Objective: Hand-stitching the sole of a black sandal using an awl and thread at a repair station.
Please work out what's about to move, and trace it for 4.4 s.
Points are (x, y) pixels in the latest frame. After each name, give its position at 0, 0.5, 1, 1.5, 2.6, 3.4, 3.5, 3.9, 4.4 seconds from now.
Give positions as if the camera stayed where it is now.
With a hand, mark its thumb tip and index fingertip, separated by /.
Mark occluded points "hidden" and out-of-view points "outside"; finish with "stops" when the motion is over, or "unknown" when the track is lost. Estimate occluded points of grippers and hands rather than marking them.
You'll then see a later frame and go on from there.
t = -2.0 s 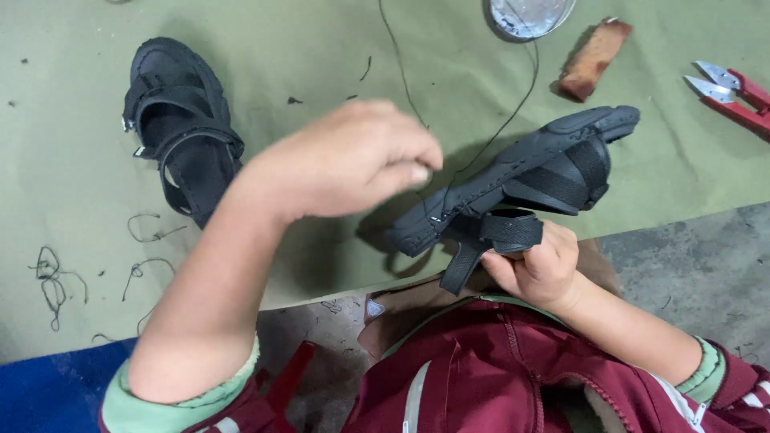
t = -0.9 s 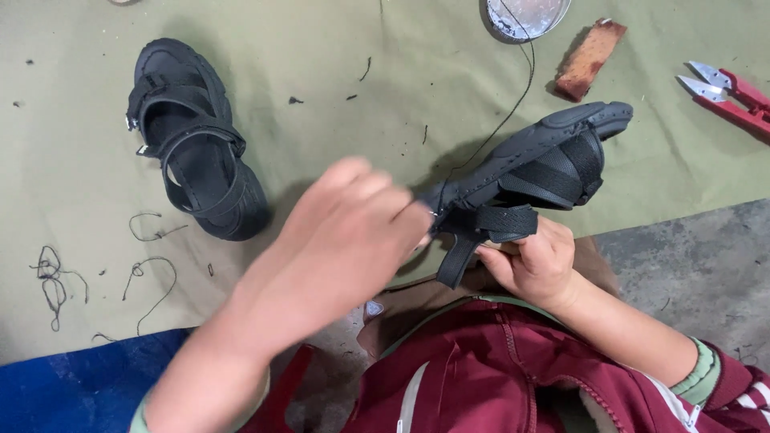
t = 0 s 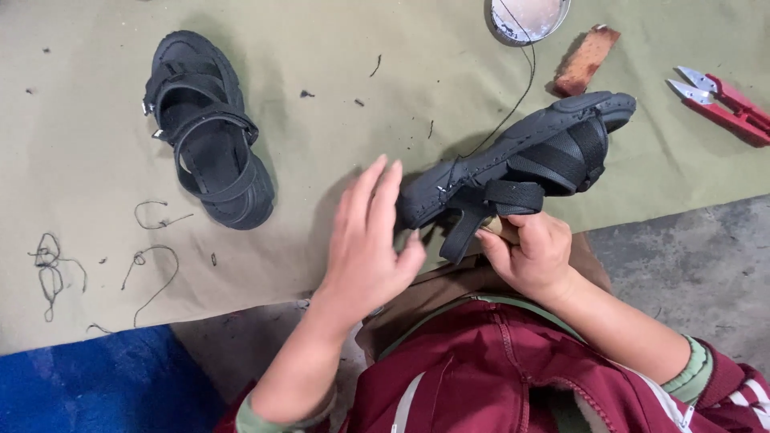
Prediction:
black sandal: (520, 161) (517, 160) (518, 168) (524, 177) (525, 174) (525, 174) (525, 174) (530, 173) (533, 179)
wooden-handled awl: (499, 229) (497, 229) (509, 234) (511, 251) (514, 243) (510, 246) (513, 245) stops
left hand: (409, 233)/(395, 166) (449, 212)/(410, 166) (456, 206)/(418, 164) (458, 207)/(423, 168) stops
right hand: (486, 231)/(504, 216) (492, 238)/(497, 212) (516, 244)/(495, 219) (522, 242)/(500, 255) (511, 257)/(508, 230) (520, 254)/(489, 241) (515, 259)/(501, 239) (523, 251)/(495, 225) (526, 253)/(495, 232)

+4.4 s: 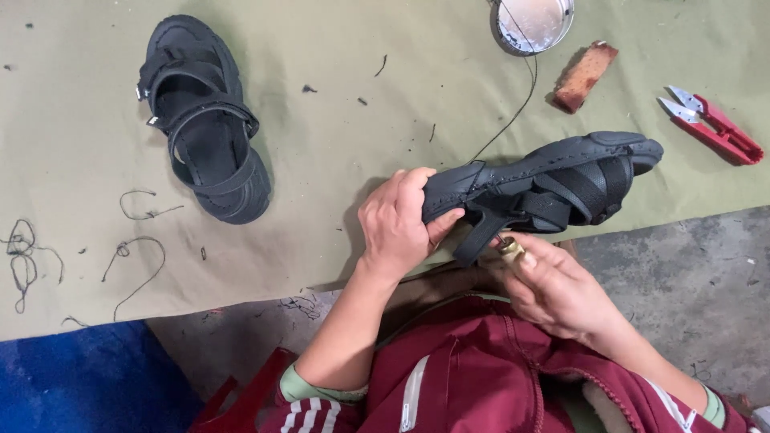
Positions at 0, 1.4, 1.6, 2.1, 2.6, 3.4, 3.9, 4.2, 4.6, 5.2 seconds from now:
black sandal: (535, 188) (544, 183) (545, 184) (545, 188) (530, 134) (551, 129) (544, 126) (548, 130) stops
wooden-handled awl: (514, 254) (506, 240) (508, 242) (512, 242) (510, 213) (528, 214) (524, 217) (526, 220) (532, 215) (514, 206)
left hand: (462, 211)/(429, 172) (436, 163)/(442, 154) (434, 163)/(442, 155) (437, 160)/(444, 154) (422, 159)/(432, 130) (478, 123)/(447, 156) (459, 119)/(441, 157) (462, 117)/(439, 155) (485, 128)/(471, 133) (470, 157)/(453, 126)
right hand: (523, 259)/(494, 237) (500, 247)/(493, 214) (516, 245)/(494, 220) (520, 245)/(500, 218) (504, 216)/(478, 186) (518, 229)/(492, 188) (509, 236)/(495, 189) (513, 238)/(499, 191) (520, 231)/(496, 187) (504, 236)/(511, 182)

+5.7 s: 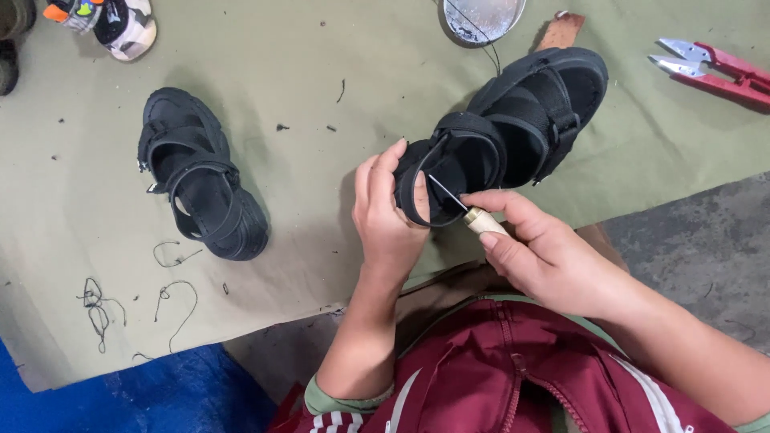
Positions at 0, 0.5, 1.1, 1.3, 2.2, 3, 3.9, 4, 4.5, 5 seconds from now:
black sandal: (499, 135) (498, 136) (501, 139) (504, 137) (420, 100) (449, 161) (469, 172) (472, 170) (474, 180) (486, 166)
wooden-handled awl: (485, 224) (480, 224) (492, 217) (488, 225) (591, 132) stops
long black stitching thread: (493, 52) (493, 52) (493, 52) (493, 52) (493, 52) hidden hidden hidden (446, 228) (430, 159)
left hand: (418, 174)/(400, 147) (417, 175)/(400, 147) (419, 175)/(401, 149) (426, 175)/(404, 147) (353, 185)/(337, 141) (406, 232)/(385, 191) (437, 233)/(424, 211) (430, 229)/(424, 202) (432, 223)/(435, 224) (426, 237)/(426, 216)
right hand: (487, 239)/(463, 204) (485, 246)/(469, 200) (497, 243)/(474, 204) (492, 246)/(479, 200) (545, 169)/(538, 149) (490, 204)/(478, 190) (521, 237)/(519, 222) (521, 235)/(518, 226) (523, 240)/(520, 227) (529, 227)/(539, 220)

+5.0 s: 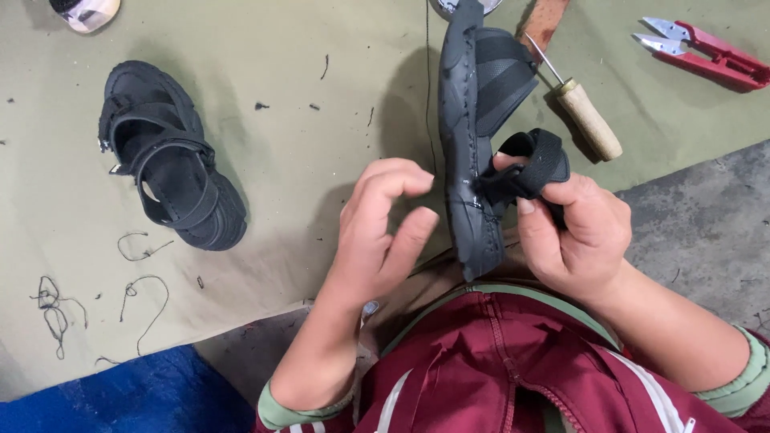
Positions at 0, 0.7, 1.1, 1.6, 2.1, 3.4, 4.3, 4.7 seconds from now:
black sandal: (484, 138) (453, 103) (403, 22) (415, 28) (413, 27) (407, 8) (403, 16) (395, 5)
long black stitching thread: (428, 126) (415, 165) (369, 93) (373, 94) (371, 97) hidden (208, 28) (208, 28)
left hand: (425, 209)/(424, 189) (409, 155)/(398, 160) (338, 96)/(322, 110) (361, 107)/(354, 95) (341, 91)/(342, 113) unknown
right hand: (528, 201)/(538, 192) (492, 166)/(500, 160) (436, 86)/(438, 73) (421, 84)/(446, 89) (399, 73)/(417, 118) (394, 59)/(397, 66) (393, 165)/(370, 136) (387, 123)/(388, 104)

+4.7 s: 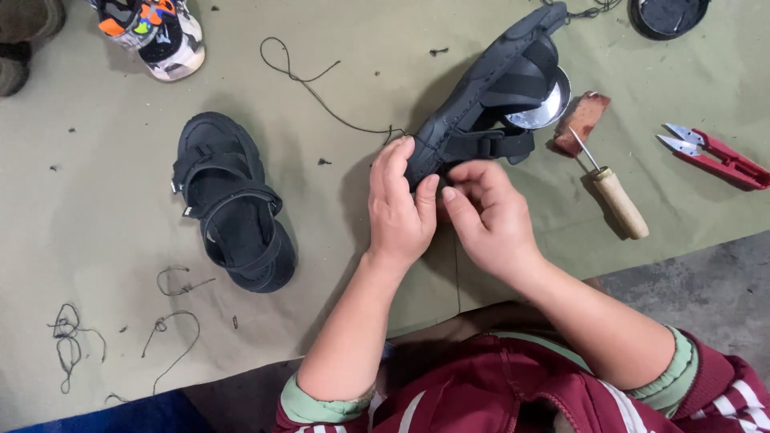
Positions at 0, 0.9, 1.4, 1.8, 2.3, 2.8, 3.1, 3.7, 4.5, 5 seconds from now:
black sandal: (484, 101) (478, 101) (479, 100) (480, 98) (479, 98) (499, 110) (497, 124) stops
wooden-handled awl: (615, 195) (615, 195) (615, 195) (615, 195) (618, 189) (608, 243) (547, 237) (519, 213) stops
left hand: (431, 178)/(407, 143) (424, 169)/(398, 129) (428, 166)/(397, 128) (429, 168)/(397, 126) (435, 166)/(390, 124) (403, 170)/(395, 134) (416, 171)/(400, 137) (421, 172)/(406, 151) (424, 170)/(407, 151) (434, 177)/(405, 150)
right hand: (454, 191)/(456, 174) (475, 245)/(455, 242) unknown

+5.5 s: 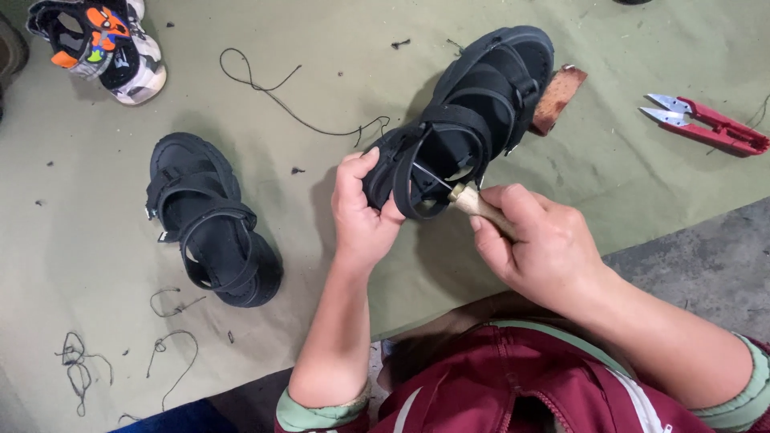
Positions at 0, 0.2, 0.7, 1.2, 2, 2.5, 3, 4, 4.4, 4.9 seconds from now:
black sandal: (461, 121) (463, 121) (462, 130) (454, 131) (453, 128) (448, 124) (446, 117) (440, 110) (441, 108) (433, 108)
wooden-handled awl: (476, 206) (476, 203) (446, 214) (428, 224) (423, 230) (437, 221) (426, 212) (401, 197) stops
left hand: (406, 187)/(373, 154) (408, 190)/(375, 156) (407, 195)/(388, 174) (407, 197)/(391, 175) (408, 198)/(391, 177) (410, 198)/(391, 174) (409, 194)/(388, 168) stops
right hand: (482, 223)/(488, 205) (482, 221)/(490, 207) (486, 215)/(480, 224) (478, 219)/(474, 223) (476, 218)/(464, 232) (477, 213)/(485, 209) (469, 212)/(482, 209) (463, 189)/(476, 203) stops

